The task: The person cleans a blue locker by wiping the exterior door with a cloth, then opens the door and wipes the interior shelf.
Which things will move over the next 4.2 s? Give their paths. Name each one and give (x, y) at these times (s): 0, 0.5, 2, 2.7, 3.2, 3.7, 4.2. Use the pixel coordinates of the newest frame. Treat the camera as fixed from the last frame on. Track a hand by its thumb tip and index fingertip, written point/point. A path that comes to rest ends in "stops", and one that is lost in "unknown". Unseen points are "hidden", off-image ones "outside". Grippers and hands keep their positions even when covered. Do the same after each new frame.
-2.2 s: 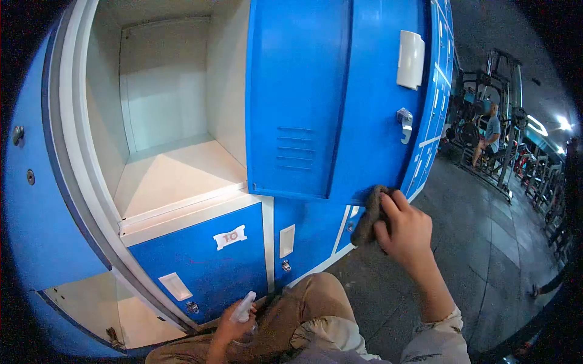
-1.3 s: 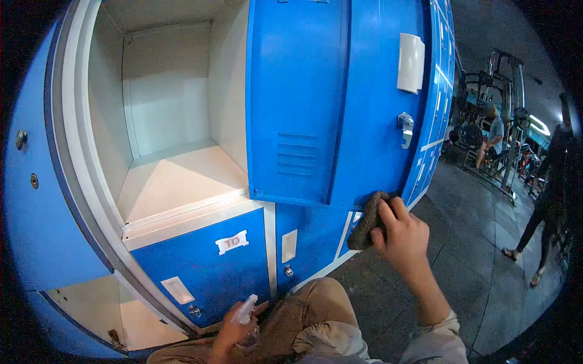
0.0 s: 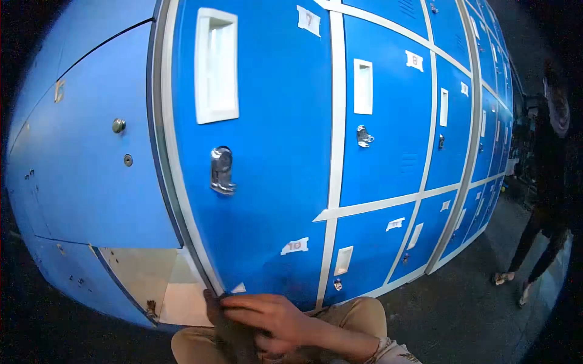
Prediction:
blue locker door numbered 7: (260, 127) (253, 104) stops
dark brown cleaning cloth: (232, 329) (306, 312) (354, 269) (261, 146) (267, 109) (288, 202) (304, 198)
clear spray bottle with white nozzle: (276, 326) (271, 333) (253, 300) (272, 332) stops
left hand: (284, 338)/(280, 319) (279, 338)/(270, 318) (263, 295)/(255, 273) (275, 329)/(270, 318) (279, 330)/(272, 313) (281, 335)/(278, 316) (283, 336)/(277, 315)
right hand: (250, 338)/(225, 314) (301, 321)/(290, 302) (350, 276)/(347, 260) (238, 179)/(225, 142) (237, 134)/(231, 97) (278, 224)/(262, 206) (291, 214)/(278, 193)

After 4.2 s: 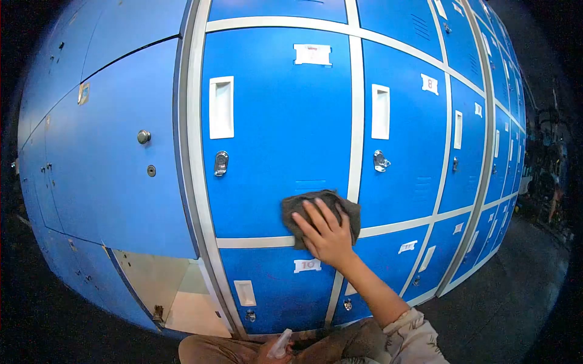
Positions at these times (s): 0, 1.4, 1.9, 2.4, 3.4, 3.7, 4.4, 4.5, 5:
dark brown cleaning cloth: (321, 218) (281, 72) (278, 197) (272, 109) (273, 165) (242, 59) (286, 204) (285, 180) (298, 40)
right hand: (307, 233)/(296, 213) (256, 83)/(250, 52) (264, 222)/(248, 193) (255, 126)/(240, 93) (260, 185)/(242, 152) (218, 68)/(212, 42) (272, 227)/(258, 198) (269, 201)/(256, 169) (271, 41)/(275, 14)

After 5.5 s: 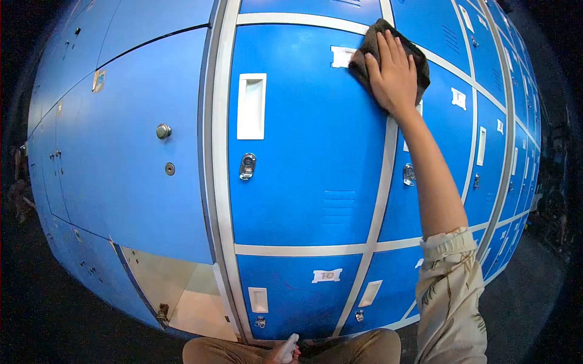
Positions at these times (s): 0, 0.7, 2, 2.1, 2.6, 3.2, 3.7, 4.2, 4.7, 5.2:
dark brown cleaning cloth: (389, 66) (351, 192) (324, 93) (313, 129) (297, 211) (303, 182) (309, 176) (320, 167) (349, 138) (350, 178)
clear spray bottle with white nozzle: (287, 350) (286, 351) (286, 356) stops
right hand: (368, 56)/(382, 34) (329, 211)/(325, 173) (291, 99)/(297, 65) (282, 145)/(284, 105) (281, 234)/(264, 201) (278, 206)/(273, 166) (289, 194)/(283, 155) (294, 188)/(292, 148) (332, 150)/(323, 114) (331, 193)/(327, 157)

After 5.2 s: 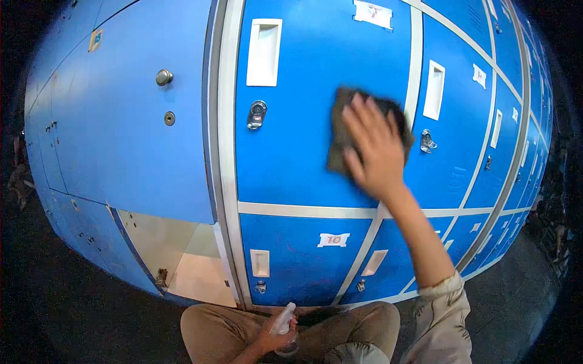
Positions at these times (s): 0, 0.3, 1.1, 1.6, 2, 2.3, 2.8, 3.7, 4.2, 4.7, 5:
dark brown cleaning cloth: (369, 135) (374, 163) (425, 49) (346, 167) (391, 66) (406, 37) (365, 174) (338, 29) (323, 132) (287, 6) (289, 14)
left hand: (295, 330)/(292, 313) (295, 330)/(293, 313) (294, 320)/(292, 310) (296, 329)/(295, 314) (283, 311)/(288, 317) (284, 309)/(289, 316) (296, 332)/(294, 317) (296, 331)/(287, 304) (288, 332)/(292, 309) (297, 331)/(292, 307) (296, 332)/(291, 307)
right hand: (347, 150)/(346, 110) (354, 179)/(349, 142) (412, 34)/(392, 8) (329, 185)/(309, 150) (371, 69)/(370, 32) (389, 21)/outside (343, 192)/(343, 156) (306, 36)/outside (301, 152)/(282, 111) (255, 8)/outside (261, 23)/outside

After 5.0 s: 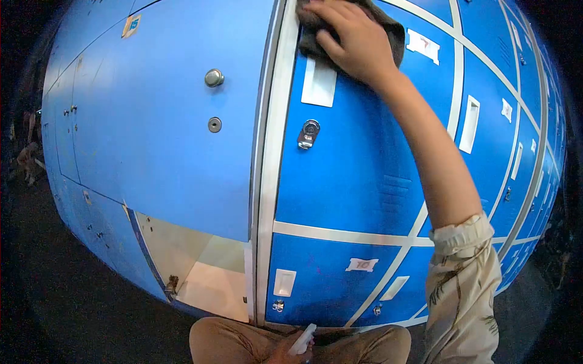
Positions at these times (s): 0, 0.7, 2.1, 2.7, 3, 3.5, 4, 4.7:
dark brown cleaning cloth: (352, 35) (356, 87) (371, 351) outside outside (364, 330) (343, 353) (337, 345)
clear spray bottle with white nozzle: hidden hidden (323, 359) outside outside (355, 333) (326, 350) (280, 355)
left hand: (311, 352)/(308, 328) (311, 351)/(309, 326) (330, 361)/(332, 341) outside outside/(379, 358) (366, 335)/(356, 315) (341, 352)/(332, 336) (287, 352)/(282, 330)
right hand: (322, 38)/(311, 7) (325, 93)/(316, 57) (379, 336)/(367, 329) outside (385, 361)/(358, 356) (361, 329)/(339, 332) (347, 339)/(326, 340) (360, 334)/(343, 325)

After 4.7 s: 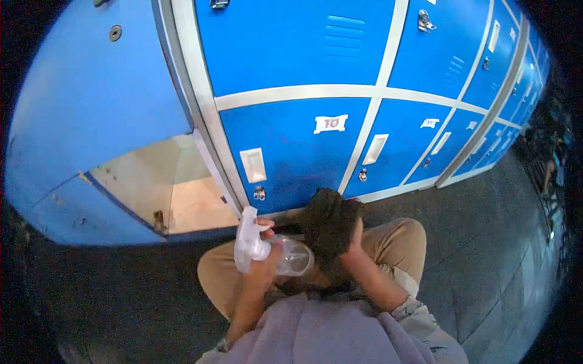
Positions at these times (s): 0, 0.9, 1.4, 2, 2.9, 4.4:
dark brown cleaning cloth: (331, 223) (421, 227) (494, 233) (392, 212) (317, 125) (298, 201)
clear spray bottle with white nozzle: (271, 249) (347, 294) (306, 323) (298, 288) stops
left hand: (278, 244)/(264, 219) (353, 291)/(341, 270) (314, 317)/(294, 293) (305, 284)/(293, 268) stops
right hand: (351, 206)/(330, 199) (450, 211)/(434, 196) (515, 242)/(509, 221) (415, 210)/(408, 200) (284, 129)/(270, 103) (297, 210)/(280, 209)

